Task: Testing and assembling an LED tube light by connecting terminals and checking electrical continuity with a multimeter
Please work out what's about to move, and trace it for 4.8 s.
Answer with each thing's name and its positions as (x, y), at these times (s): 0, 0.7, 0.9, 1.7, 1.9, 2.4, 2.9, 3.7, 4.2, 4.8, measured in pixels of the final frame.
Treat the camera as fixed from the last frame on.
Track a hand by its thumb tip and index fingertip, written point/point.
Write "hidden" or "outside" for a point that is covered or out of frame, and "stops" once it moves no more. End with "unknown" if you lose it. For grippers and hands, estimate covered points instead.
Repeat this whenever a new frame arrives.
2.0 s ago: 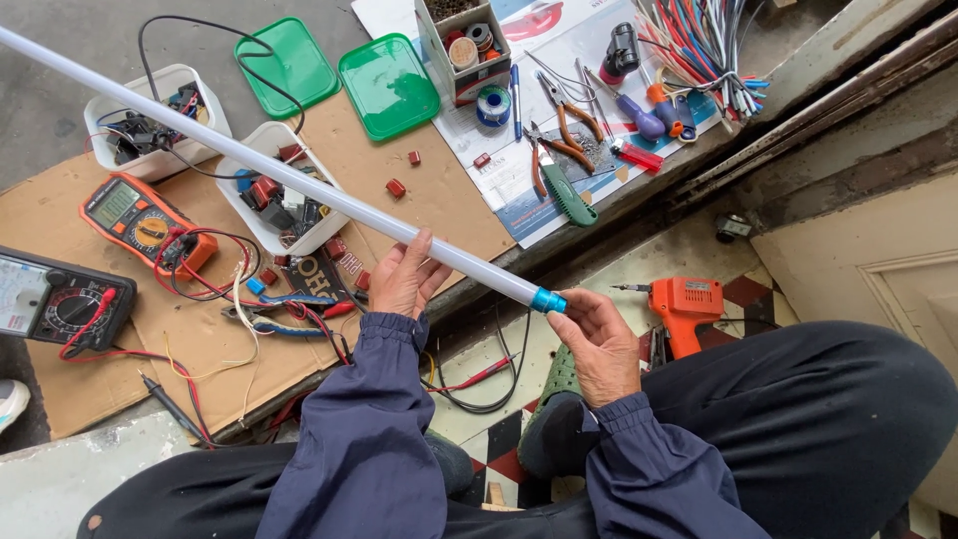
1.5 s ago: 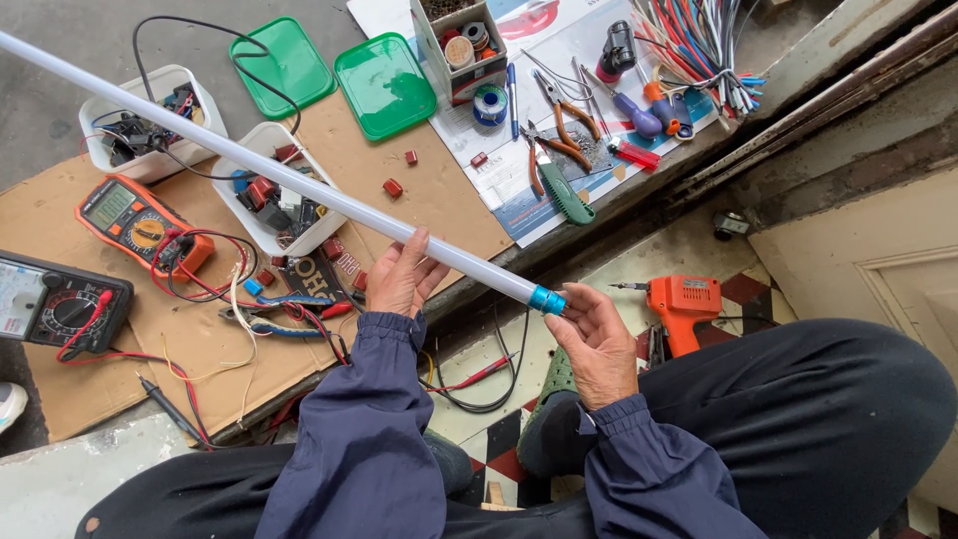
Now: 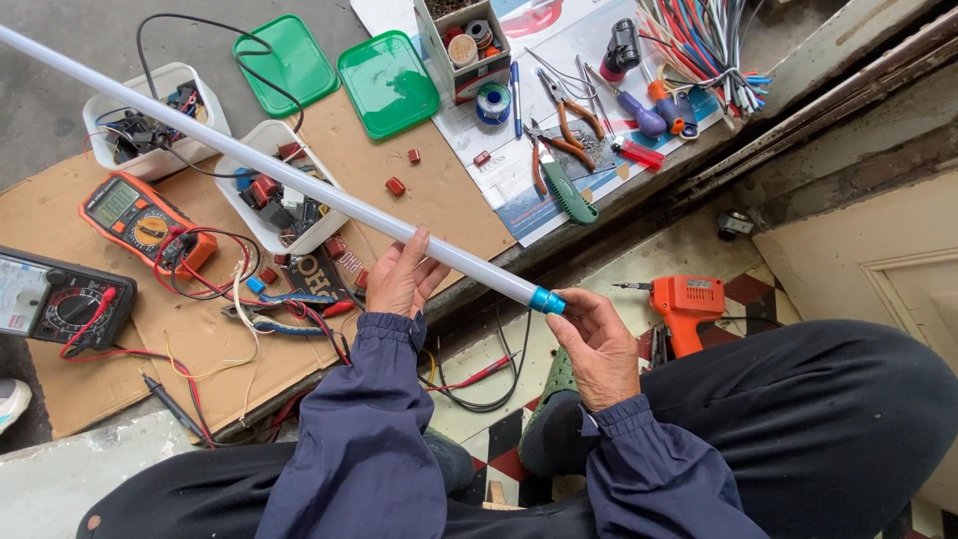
right hand: (552, 318)/(565, 292) (573, 298)/(564, 293) (571, 294)/(561, 291) (566, 309)/(564, 298) (568, 301)/(561, 299) (563, 296)/(563, 291) (543, 319)/(560, 289) stops

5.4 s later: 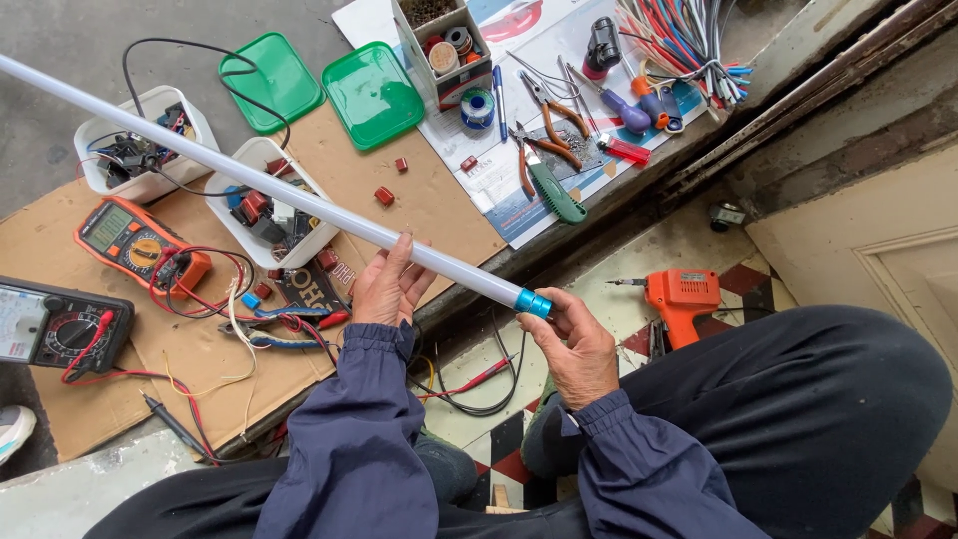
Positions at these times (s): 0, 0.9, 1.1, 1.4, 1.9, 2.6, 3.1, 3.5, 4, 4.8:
white LED tube light with blue end caps: (269, 186) (271, 188) (269, 187) (269, 186) (269, 186) (268, 177) (265, 181) (256, 179) stops
left hand: (411, 238)/(409, 237) (409, 241)/(407, 238) (408, 241)/(406, 238) (408, 240)/(406, 236) (410, 239)/(408, 236) (412, 238)/(410, 234) (410, 237)/(409, 235) (409, 237)/(410, 236) (502, 279)/(496, 272) (542, 304)/(529, 291)

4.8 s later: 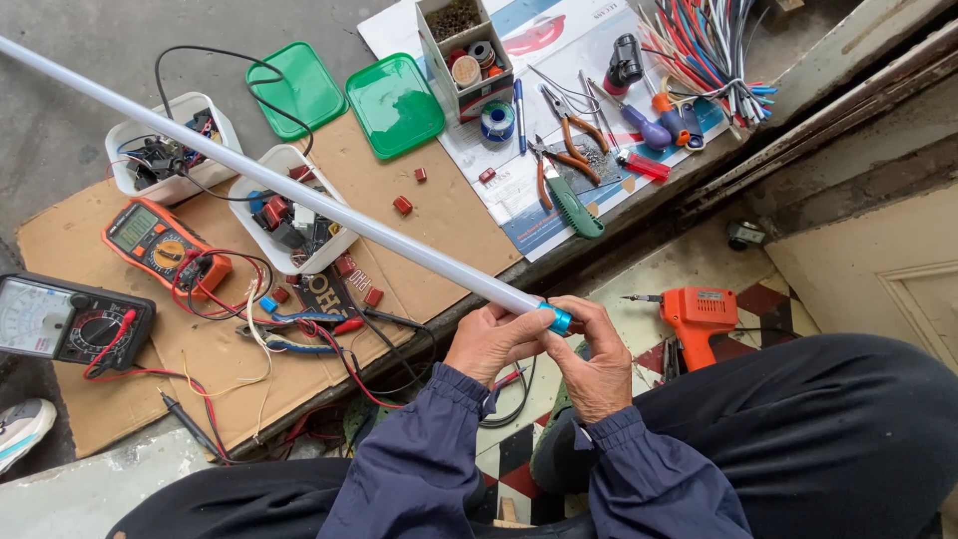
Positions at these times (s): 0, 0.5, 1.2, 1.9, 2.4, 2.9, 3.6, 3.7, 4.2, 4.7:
left hand: (559, 317)/(545, 303) (552, 318)/(537, 305) (548, 305)/(537, 304) (547, 309)/(537, 306) (551, 311)/(536, 304) (549, 310)/(535, 305) stops

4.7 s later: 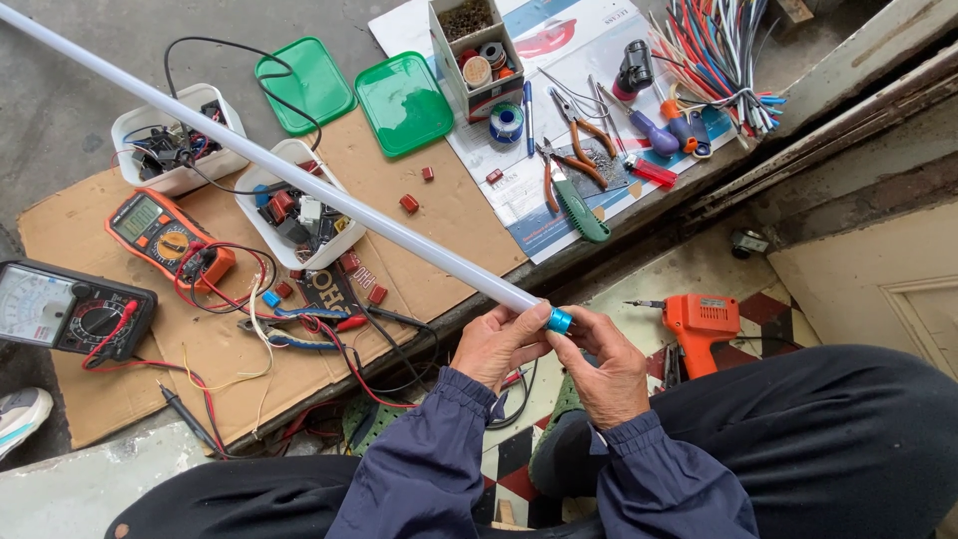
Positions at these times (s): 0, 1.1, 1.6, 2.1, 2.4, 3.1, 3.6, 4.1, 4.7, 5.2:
white LED tube light with blue end caps: (286, 171) (287, 171) (290, 169) (308, 171) (311, 167) stops
right hand: (551, 336)/(564, 307) (551, 337)/(563, 308) (551, 336)/(564, 308) (549, 332)/(562, 304) (560, 333)/(573, 292) (570, 314)/(565, 316) (568, 316)/(565, 318) (569, 315)/(566, 317) (564, 327)/(569, 300) (552, 328)/(558, 302)

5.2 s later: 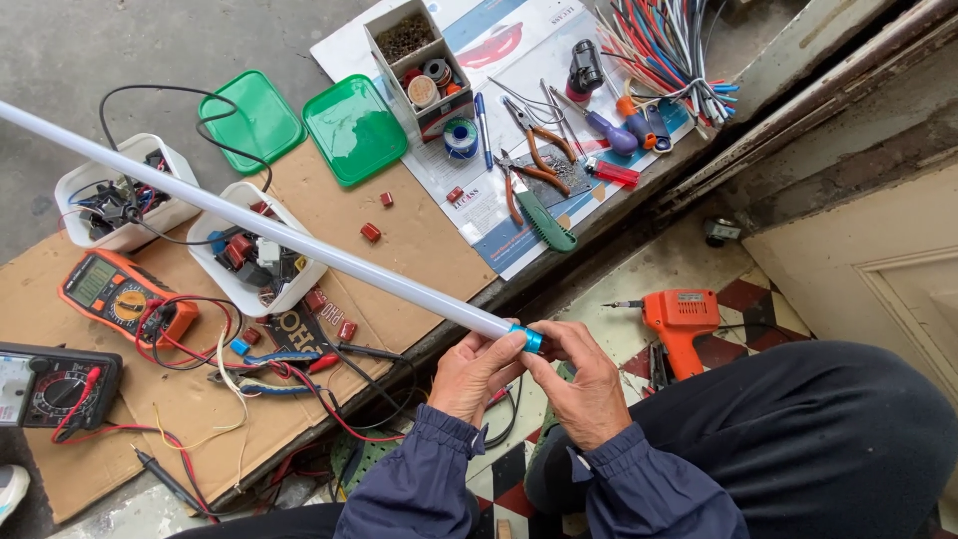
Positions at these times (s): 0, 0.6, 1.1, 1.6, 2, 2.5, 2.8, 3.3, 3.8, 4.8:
white LED tube light with blue end caps: (262, 225) (261, 225) (257, 226) (220, 200) (221, 199) (229, 204) (218, 211) (214, 211) (216, 206) (225, 204)
left hand: (517, 339)/(515, 324) (516, 339)/(515, 324) (517, 339)/(517, 325) (521, 323)/(521, 319) (520, 321)/(519, 312) (517, 316)/(514, 305) (518, 324)/(514, 308) (495, 309)/(517, 311) (502, 311)/(517, 310) (506, 317)/(516, 306)
right hand: (526, 355)/(529, 327) (526, 357)/(528, 332) (526, 356)/(529, 329) (523, 348)/(523, 315) (520, 343)/(523, 311) (523, 338)/(525, 308) (524, 342)/(524, 315) (526, 343)/(533, 317) stops

